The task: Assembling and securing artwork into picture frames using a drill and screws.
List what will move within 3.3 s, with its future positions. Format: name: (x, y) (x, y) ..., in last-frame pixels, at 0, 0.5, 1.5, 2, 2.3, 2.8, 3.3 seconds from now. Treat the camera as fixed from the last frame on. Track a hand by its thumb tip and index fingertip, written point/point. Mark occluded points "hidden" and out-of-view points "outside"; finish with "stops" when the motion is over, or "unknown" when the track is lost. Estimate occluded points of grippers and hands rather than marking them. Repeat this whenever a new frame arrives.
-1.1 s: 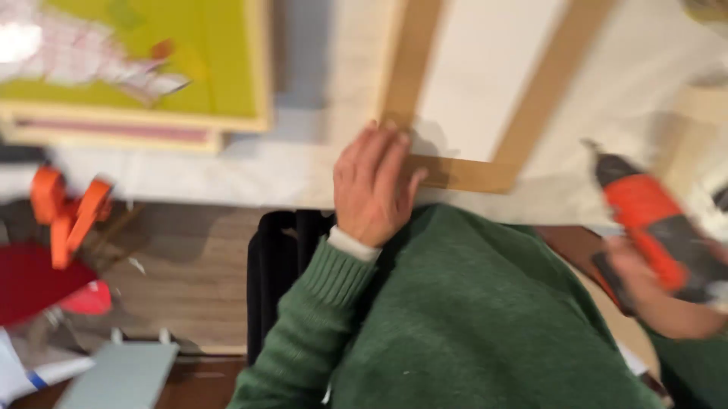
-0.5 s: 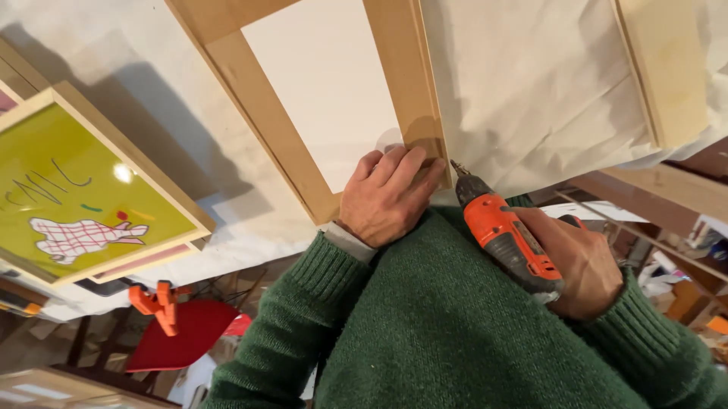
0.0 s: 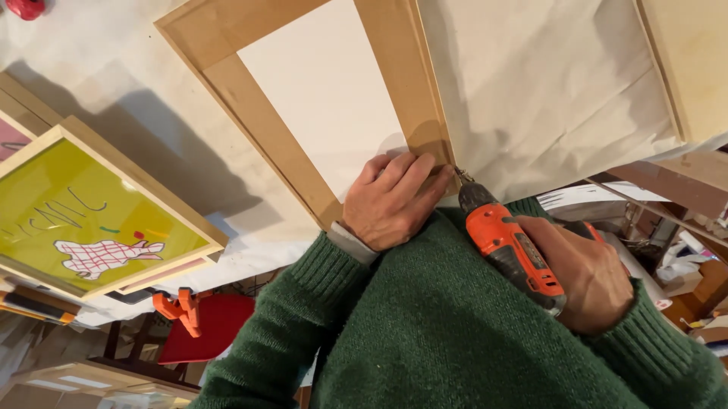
orange and black cordless drill: (504, 244) (489, 241) (481, 251) (475, 244) (472, 245) (472, 237) (473, 236)
left hand: (432, 192)/(447, 164) (432, 187)/(444, 159) (427, 189)/(449, 160) (426, 189)/(447, 156) (424, 188)/(444, 156) (424, 184)/(441, 156) (423, 179)/(439, 153)
right hand: (516, 272)/(516, 218) (507, 267)/(506, 224) (487, 265)/(494, 235) (482, 261)/(487, 227) (480, 261)/(483, 229) (481, 261)/(485, 236) (480, 262)/(487, 236)

